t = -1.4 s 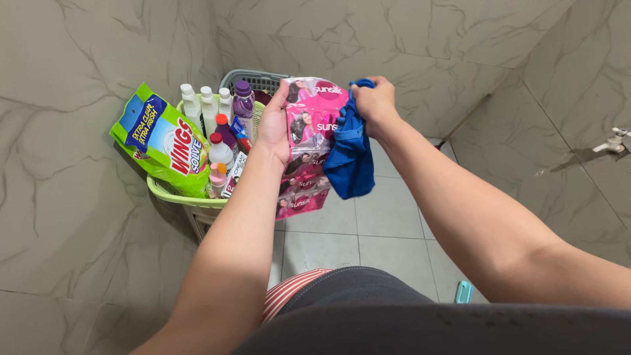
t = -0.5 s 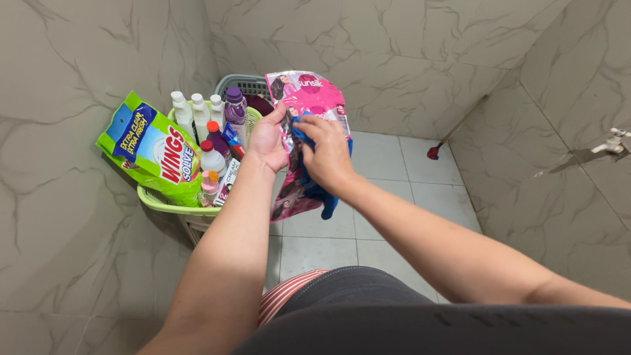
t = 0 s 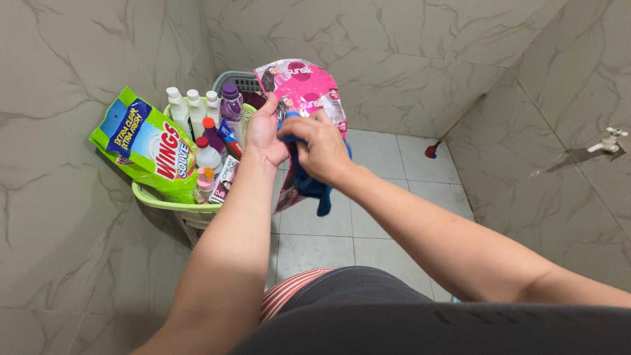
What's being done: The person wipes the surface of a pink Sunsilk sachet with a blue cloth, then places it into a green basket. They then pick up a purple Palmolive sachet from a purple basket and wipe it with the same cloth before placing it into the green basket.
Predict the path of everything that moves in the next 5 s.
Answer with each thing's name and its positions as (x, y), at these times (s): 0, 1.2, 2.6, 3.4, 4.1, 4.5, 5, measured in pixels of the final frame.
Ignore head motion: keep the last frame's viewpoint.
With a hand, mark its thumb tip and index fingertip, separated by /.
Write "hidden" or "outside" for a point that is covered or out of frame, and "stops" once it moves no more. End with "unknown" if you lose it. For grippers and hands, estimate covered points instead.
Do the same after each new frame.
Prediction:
pink Sunsilk sachet strip: (299, 110) (299, 125) (298, 134) (311, 129) (302, 146) (309, 144) (308, 148)
blue cloth: (311, 177) (325, 172) (336, 151) (338, 158) (332, 153) (334, 160) (329, 167)
left hand: (273, 91)/(298, 92) (268, 89)/(298, 83) (273, 91)/(305, 93) (270, 88)/(308, 97) (289, 95)/(323, 105) (267, 93)/(327, 104) (276, 89)/(338, 109)
right hand: (299, 144)/(283, 135) (326, 120)/(328, 110) (335, 109)/(329, 114) (353, 105)/(345, 106) (316, 122)/(345, 101) (336, 114)/(354, 105) (336, 118)/(355, 101)

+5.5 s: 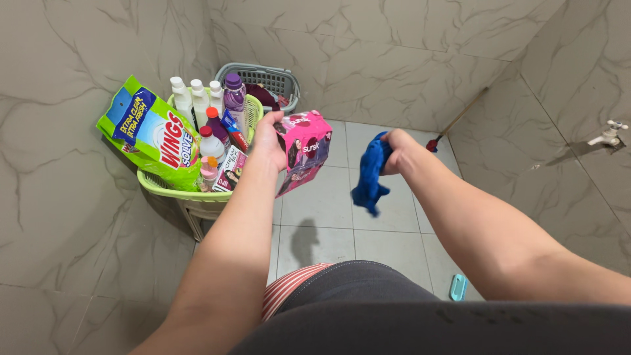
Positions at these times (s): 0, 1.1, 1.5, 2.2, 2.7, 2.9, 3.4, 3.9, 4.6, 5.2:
pink Sunsilk sachet strip: (304, 148) (305, 150) (319, 147) (297, 137) (313, 131) (308, 145) (326, 131) (321, 123) (301, 143) (297, 122)
blue cloth: (371, 175) (318, 138) (349, 142) (351, 96) (284, 147) (291, 143) (296, 146) (296, 149) (315, 137) (300, 150)
left hand: (281, 110)/(296, 113) (299, 108)/(319, 111) (294, 113)/(320, 112) (260, 119)/(283, 109) (279, 112)/(294, 112) (277, 122)/(299, 116) (278, 120)/(295, 117) (272, 123)/(295, 121) (280, 117)/(300, 115) (289, 120)/(311, 115)
right hand: (381, 139)/(378, 141) (316, 105)/(344, 93) (345, 113)/(351, 117) (367, 57)/(363, 60) (285, 141)/(281, 119) (293, 135)/(291, 119) (279, 144)/(277, 128) (283, 151)/(284, 137) (309, 139)/(307, 128) (302, 143)/(300, 131)

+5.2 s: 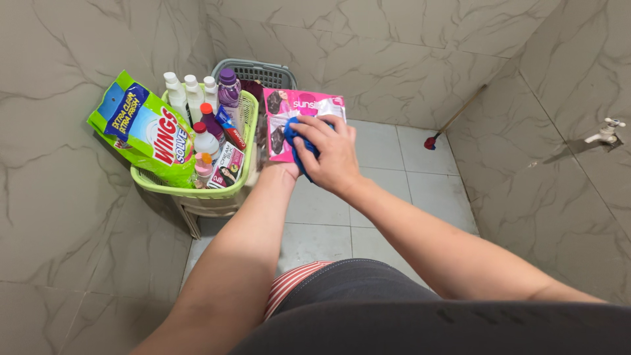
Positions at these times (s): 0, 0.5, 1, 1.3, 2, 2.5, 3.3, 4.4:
pink Sunsilk sachet strip: (296, 116) (299, 134) (293, 122) (297, 124) (284, 129) (277, 127) (279, 132) (294, 140)
blue cloth: (300, 146) (331, 146) (301, 157) (294, 167) (298, 174) (295, 165) (320, 152) (317, 135)
left hand: (288, 114)/(311, 109) (297, 118)/(317, 112) (280, 115)/(307, 109) (296, 119)/(318, 117) (265, 117)/(292, 108) (262, 115)/(292, 107) (265, 116)/(286, 106) (288, 121)/(307, 114)
right hand: (302, 140)/(299, 126) (327, 116)/(329, 102) (294, 145)/(288, 131) (277, 155)/(269, 142) (288, 160)/(278, 147) (292, 155)/(283, 142) (309, 126)/(305, 115) (305, 117)/(300, 107)

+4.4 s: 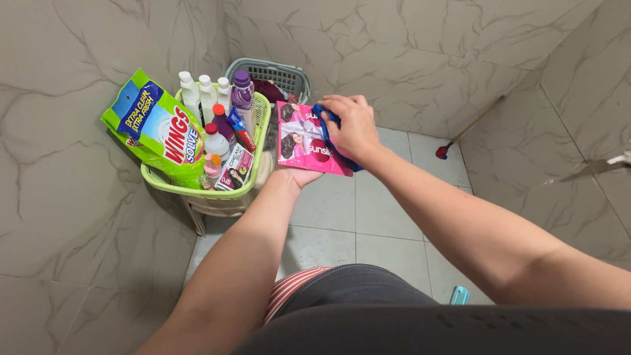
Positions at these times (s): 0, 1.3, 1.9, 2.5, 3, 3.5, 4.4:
pink Sunsilk sachet strip: (308, 138) (285, 128) (261, 115) (254, 111) (256, 114) (268, 110) (256, 104)
blue cloth: (332, 136) (304, 156) (277, 140) (281, 134) (304, 128) (318, 110) (267, 137)
left hand: (304, 118)/(324, 114) (286, 119)/(306, 111) (261, 107)/(284, 96) (250, 98)/(273, 85) (234, 82)/(265, 82) (201, 85)/(252, 79) (192, 97)/(251, 83)
right hand: (322, 116)/(318, 106) (292, 141)/(288, 128) (272, 133)/(266, 119) (273, 115)/(266, 100) (289, 86)/(291, 87) (303, 73)/(307, 70) (253, 128)/(243, 112)

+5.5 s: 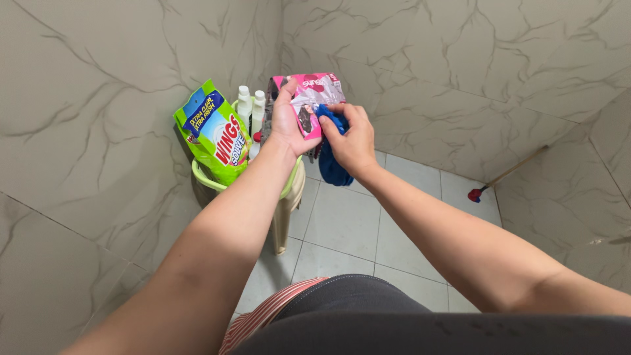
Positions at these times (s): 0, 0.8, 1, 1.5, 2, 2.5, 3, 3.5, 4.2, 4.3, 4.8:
pink Sunsilk sachet strip: (312, 102) (323, 116) (326, 120) (324, 119) (332, 131) (348, 137) (405, 175) (503, 260) outside outside outside
blue cloth: (332, 153) (362, 152) (363, 154) (344, 161) (363, 161) (335, 179) (408, 216) (522, 320) outside outside outside
left hand: (294, 77)/(327, 80) (305, 97)/(336, 95) (308, 101)/(334, 101) (309, 104)/(332, 98) (314, 114)/(338, 111) (324, 122)/(342, 125) (396, 157)/(418, 161) (491, 235)/(524, 244) (565, 344)/outside (564, 348)/outside (557, 304)/(587, 333)
right hand: (327, 120)/(334, 111) (356, 115)/(362, 115) (360, 111)/(366, 112) (330, 128)/(339, 123) (355, 125)/(363, 123) (324, 151)/(331, 144) (418, 190)/(428, 181) (514, 317)/(538, 291) outside outside outside

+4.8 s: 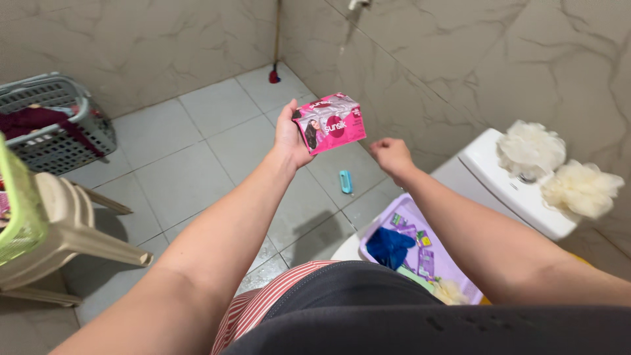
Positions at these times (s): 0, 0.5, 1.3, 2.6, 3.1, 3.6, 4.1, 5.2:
pink Sunsilk sachet strip: (330, 122) (266, 107) (76, 95) outside outside outside outside outside
left hand: (295, 100)/(322, 103) (227, 88)/(249, 89) (26, 82)/(47, 75) outside outside outside outside outside
right hand: (373, 149)/(372, 150) (298, 95)/(296, 104) (79, 49)/(72, 52) outside outside outside outside outside

